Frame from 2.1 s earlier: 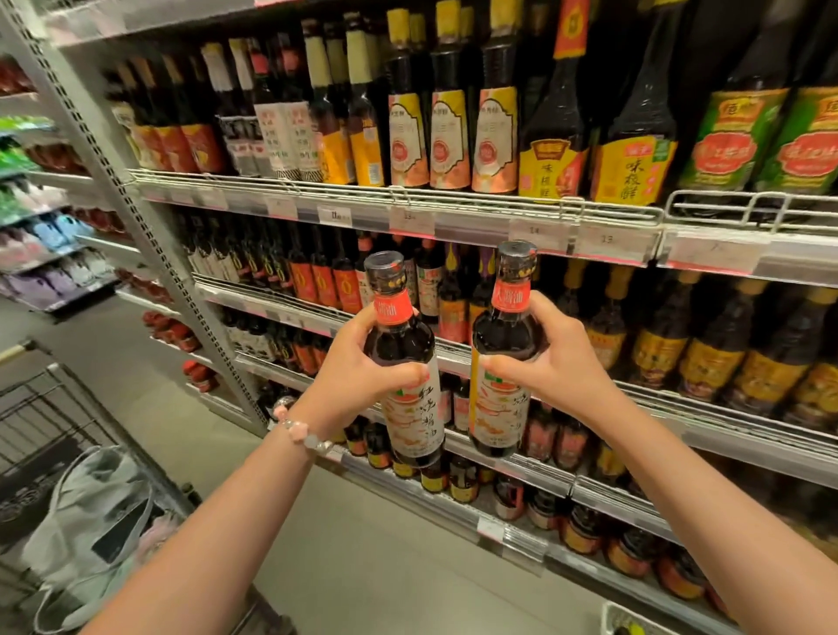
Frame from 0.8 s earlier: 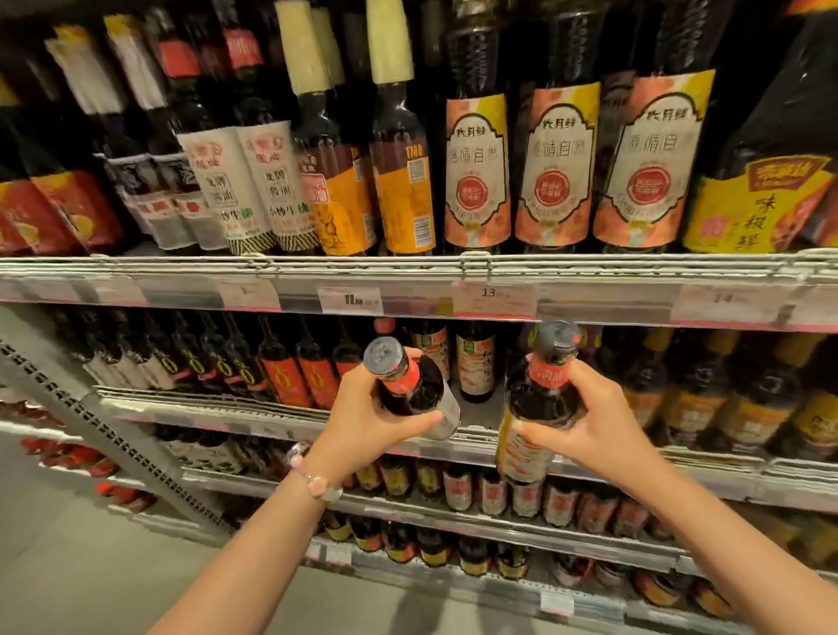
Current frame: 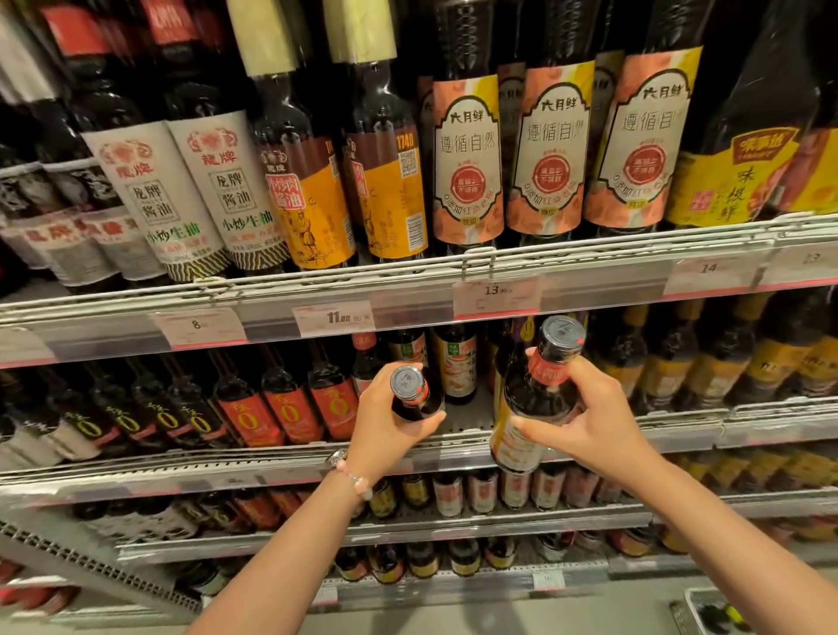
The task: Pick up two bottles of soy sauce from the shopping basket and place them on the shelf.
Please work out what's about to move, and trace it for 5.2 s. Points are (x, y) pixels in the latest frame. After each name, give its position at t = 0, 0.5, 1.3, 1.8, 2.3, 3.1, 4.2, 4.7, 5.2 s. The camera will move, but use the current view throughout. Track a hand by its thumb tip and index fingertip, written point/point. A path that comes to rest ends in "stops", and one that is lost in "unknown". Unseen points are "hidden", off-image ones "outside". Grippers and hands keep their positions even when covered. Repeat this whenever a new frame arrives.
dark soy sauce bottle with grey cap and red neck band: (415, 394) (419, 392) (429, 378) (426, 370) (426, 362) (420, 377) stops
dark soy sauce bottle with grey cap and red neck band: (536, 398) (532, 390) (530, 388) (527, 386) (529, 389) (504, 374) (481, 373) (475, 370) (474, 368)
left hand: (446, 414)/(427, 370) (447, 405)/(427, 378) (447, 380)/(411, 362) (433, 375)/(395, 339) (424, 386)/(406, 368) (513, 419)/(498, 348) (493, 399)/(479, 366) (480, 399)/(450, 373) (481, 401)/(471, 396)
right hand: (513, 416)/(522, 356) (511, 408)/(520, 350) (508, 407)/(519, 354) (506, 406)/(517, 354) (506, 408)/(517, 351) (476, 407)/(482, 342) (465, 398)/(476, 346) (463, 389)/(484, 349) (464, 388)/(484, 366)

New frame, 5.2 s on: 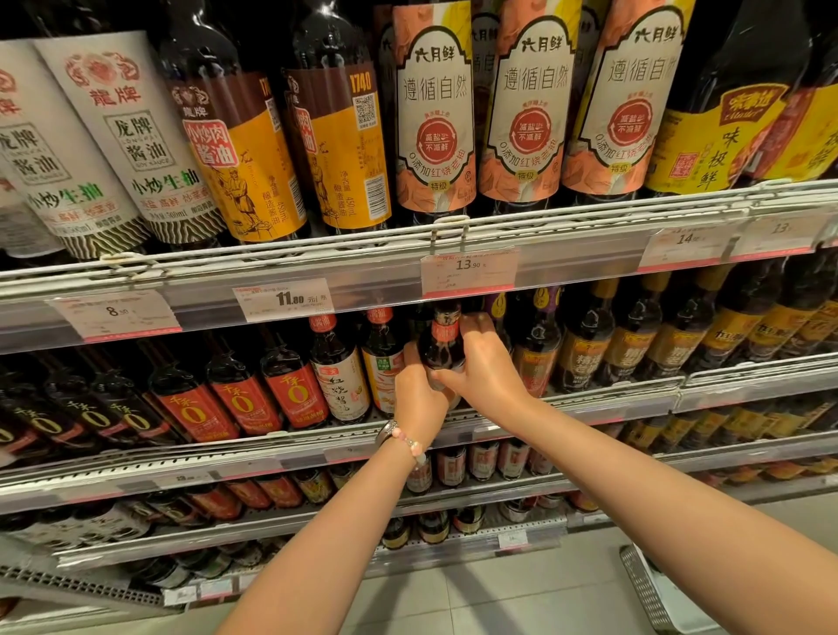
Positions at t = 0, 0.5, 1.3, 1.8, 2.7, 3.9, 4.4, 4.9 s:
left hand: (451, 381)/(440, 377) (446, 383)/(427, 368) (428, 352)/(425, 345) (430, 356)/(442, 361) (483, 378)/(487, 397) outside (833, 546)/(819, 527) (739, 564)/(720, 536)
right hand: (434, 369)/(453, 346) (437, 358)/(451, 349) (438, 351)/(447, 303) (437, 350)/(449, 301) (507, 368)/(510, 366) outside outside (785, 565)/(768, 538)

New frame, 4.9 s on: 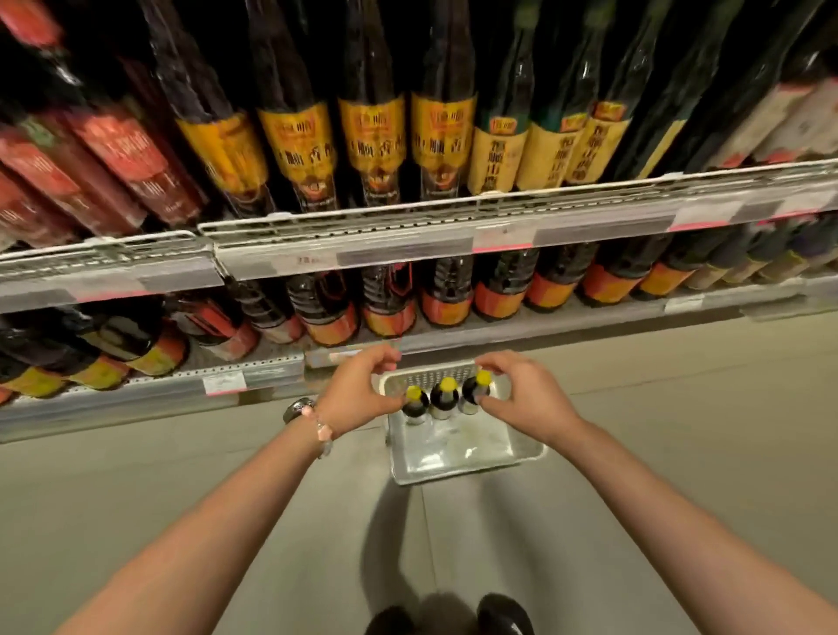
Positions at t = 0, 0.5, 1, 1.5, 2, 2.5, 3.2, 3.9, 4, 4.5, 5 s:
dark bottle with yellow cap and yellow label: (415, 405) (415, 405) (416, 404) (413, 405) (409, 406) (394, 387) (329, 272) hidden hidden hidden hidden
dark bottle with yellow cap and yellow label: (444, 398) (444, 398) (443, 401) (444, 403) (448, 395) (464, 379) hidden hidden hidden hidden hidden
left hand: (407, 399)/(402, 359) (419, 409)/(411, 377) (419, 401)/(417, 392) (419, 394)/(415, 387) (426, 381)/(422, 373) (420, 340)/(413, 341) (689, 34)/outside unknown
right hand: (475, 397)/(473, 360) (450, 398)/(450, 369) (443, 392)/(447, 375) (445, 390)/(448, 373) (445, 377)/(455, 368) (458, 334)/(472, 323) unknown

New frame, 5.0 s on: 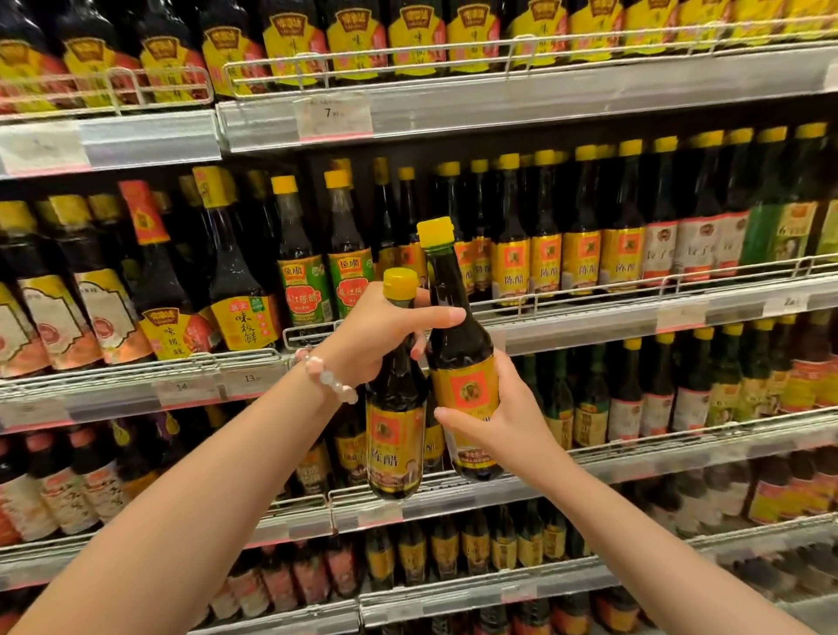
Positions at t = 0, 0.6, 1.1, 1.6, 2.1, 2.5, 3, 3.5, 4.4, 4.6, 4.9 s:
dark bottle with yellow cap and yellow label: (395, 399) (440, 291) (422, 219) (410, 218) (402, 244) (404, 251) stops
dark bottle with yellow cap and yellow label: (463, 360) (511, 242) (489, 205) (470, 213) (453, 235) (448, 246) (441, 248) stops
left hand: (460, 313)/(455, 319) (434, 218)/(434, 213) (400, 167)/(405, 153) (407, 182)/(407, 172) (403, 203)/(403, 198) (408, 205)/(408, 196) (405, 195)/(378, 177) (401, 198)/(376, 178) (402, 201)/(374, 175) (401, 204)/(372, 175) (400, 211)/(398, 224)
right hand: (432, 405)/(458, 342) (481, 284)/(498, 244) (466, 239)/(493, 193) (442, 256)/(469, 200) (434, 273)/(456, 225) (426, 277)/(452, 237) (422, 277)/(447, 244) (420, 275)/(450, 246) (426, 277)/(455, 245) (427, 272)/(459, 240) (447, 255)/(451, 247)

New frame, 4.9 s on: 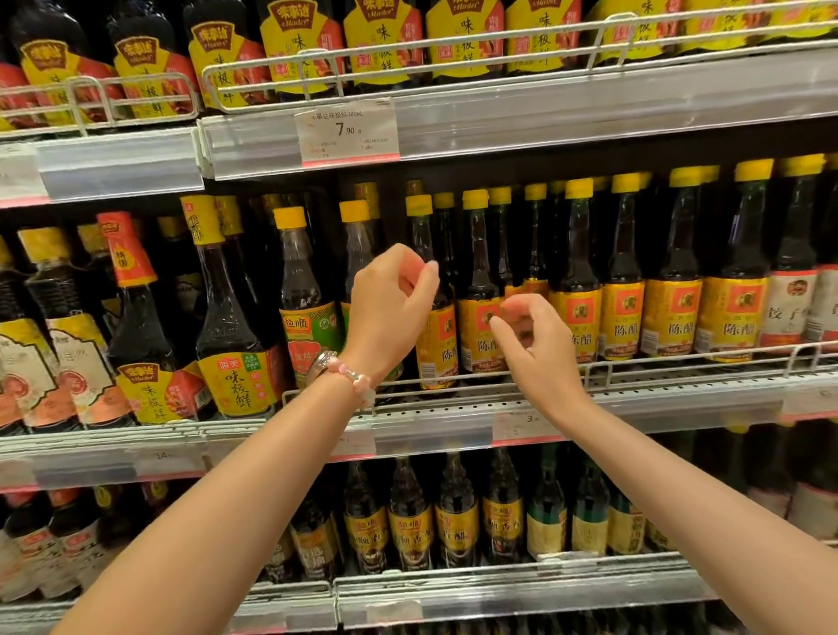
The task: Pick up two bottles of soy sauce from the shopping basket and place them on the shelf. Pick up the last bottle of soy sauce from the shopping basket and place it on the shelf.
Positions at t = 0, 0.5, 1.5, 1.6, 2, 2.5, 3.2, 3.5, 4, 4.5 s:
left hand: (431, 258)/(429, 272) (480, 456)/(469, 478) outside outside outside outside outside outside outside outside
right hand: (493, 313)/(498, 302) (509, 476)/(507, 473) outside outside outside outside outside outside outside outside

